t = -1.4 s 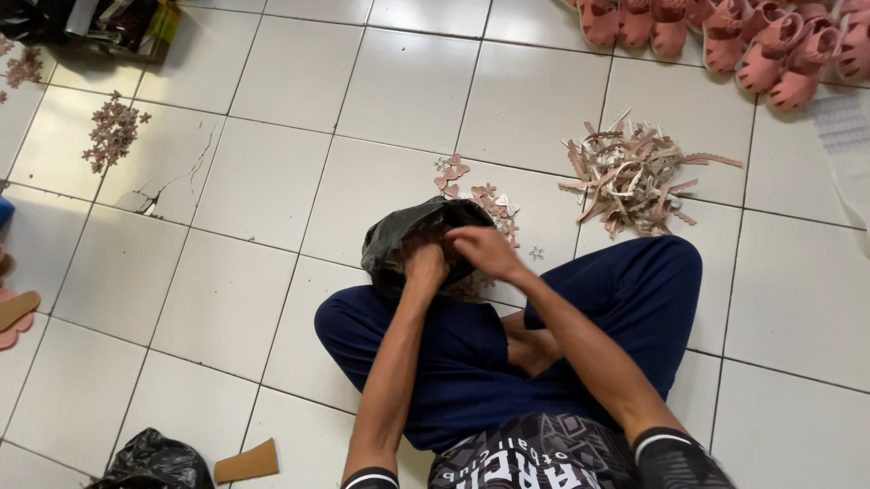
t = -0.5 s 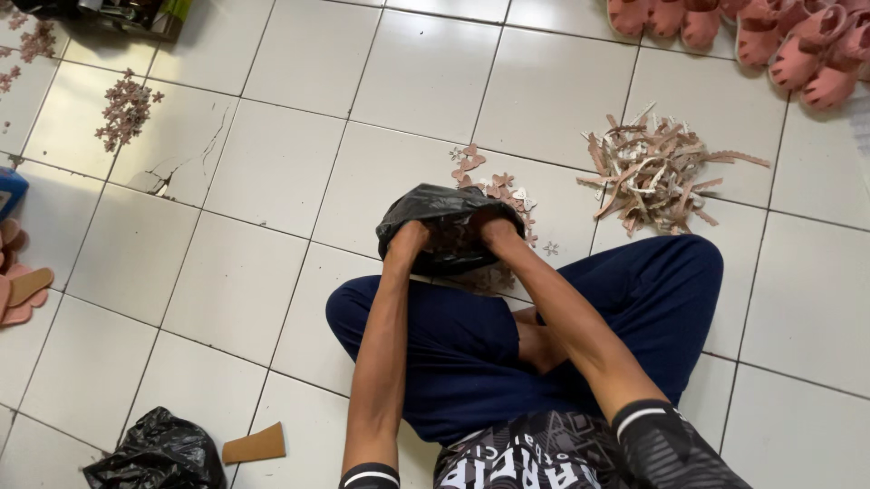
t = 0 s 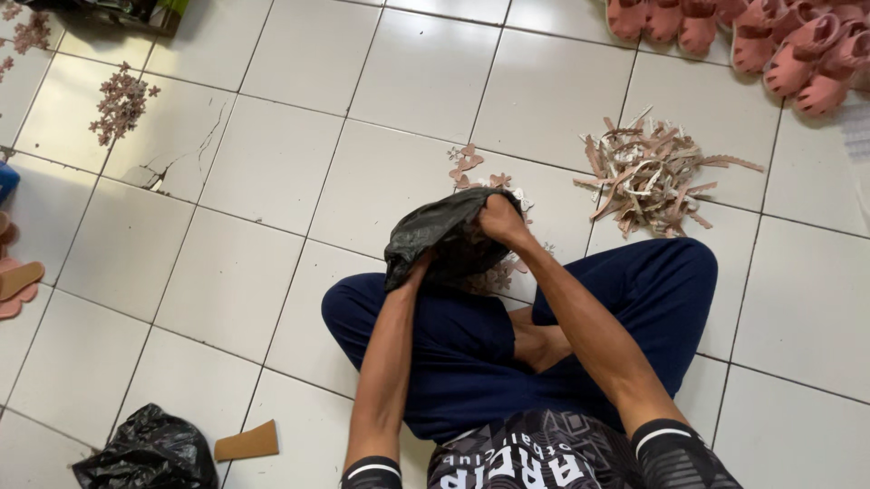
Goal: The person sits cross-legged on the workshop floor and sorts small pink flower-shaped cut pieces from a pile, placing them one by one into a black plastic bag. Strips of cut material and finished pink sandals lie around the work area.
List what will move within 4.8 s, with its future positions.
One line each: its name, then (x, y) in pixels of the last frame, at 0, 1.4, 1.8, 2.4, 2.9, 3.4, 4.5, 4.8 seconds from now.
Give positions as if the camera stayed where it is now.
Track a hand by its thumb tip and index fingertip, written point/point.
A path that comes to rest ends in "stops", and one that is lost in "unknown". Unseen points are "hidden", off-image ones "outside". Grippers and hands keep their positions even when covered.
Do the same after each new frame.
small bunch of pink and white strips: hidden hidden hidden hidden (494, 253) (568, 228) hidden hidden
left hand: (432, 235)/(432, 222) (463, 251)/(452, 238) (446, 233)/(443, 221) (459, 240)/(450, 232) (472, 245)/(497, 232) (502, 245)/(517, 238) (433, 294)/(424, 291) (445, 287)/(432, 283)
right hand: (469, 205)/(466, 208) (475, 229)/(469, 214) (489, 227)/(489, 234) (489, 232)/(486, 225) (508, 245)/(489, 240) (568, 218)/(567, 228) (447, 235)/(445, 225) (463, 226)/(454, 225)

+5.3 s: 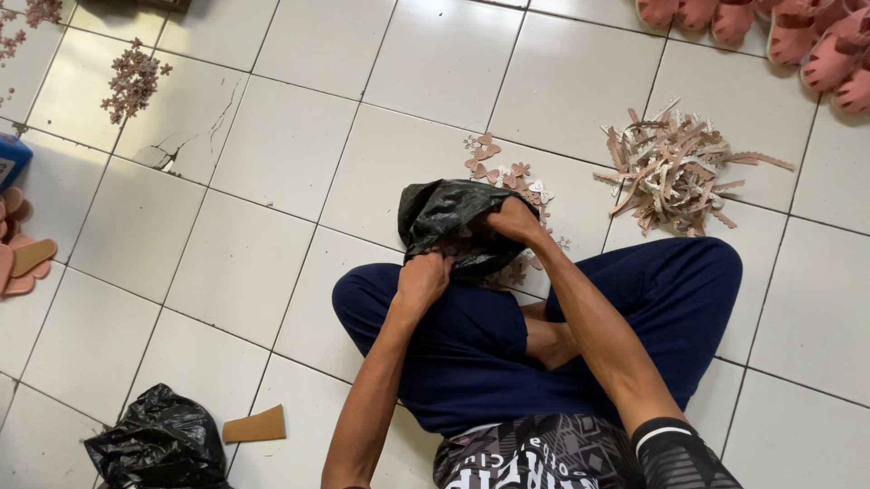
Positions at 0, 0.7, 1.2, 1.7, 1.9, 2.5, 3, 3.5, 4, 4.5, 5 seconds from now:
black plastic bag of cut pieces: (461, 228) (459, 231) (457, 224) (453, 224) (457, 225) (452, 220) (454, 222) (450, 217) stops
left hand: (451, 258)/(437, 253) (437, 232)/(432, 223) (431, 234)/(429, 227) (430, 222)/(429, 219) (433, 226)/(434, 223) (426, 217)/(426, 217) (440, 209)/(436, 204) (433, 208)/(428, 205) (428, 207)/(426, 198) (449, 225)/(434, 212) (447, 213)/(441, 205)
right hand: (489, 215)/(491, 220) (481, 225)/(485, 231) (481, 217)/(488, 220) (468, 234)/(468, 229) (473, 220)/(476, 217) (483, 212)/(491, 222) (484, 206)/(493, 214) (461, 204)/(469, 215) (468, 206)/(477, 217) (450, 213)/(454, 217) (455, 206)/(455, 214)

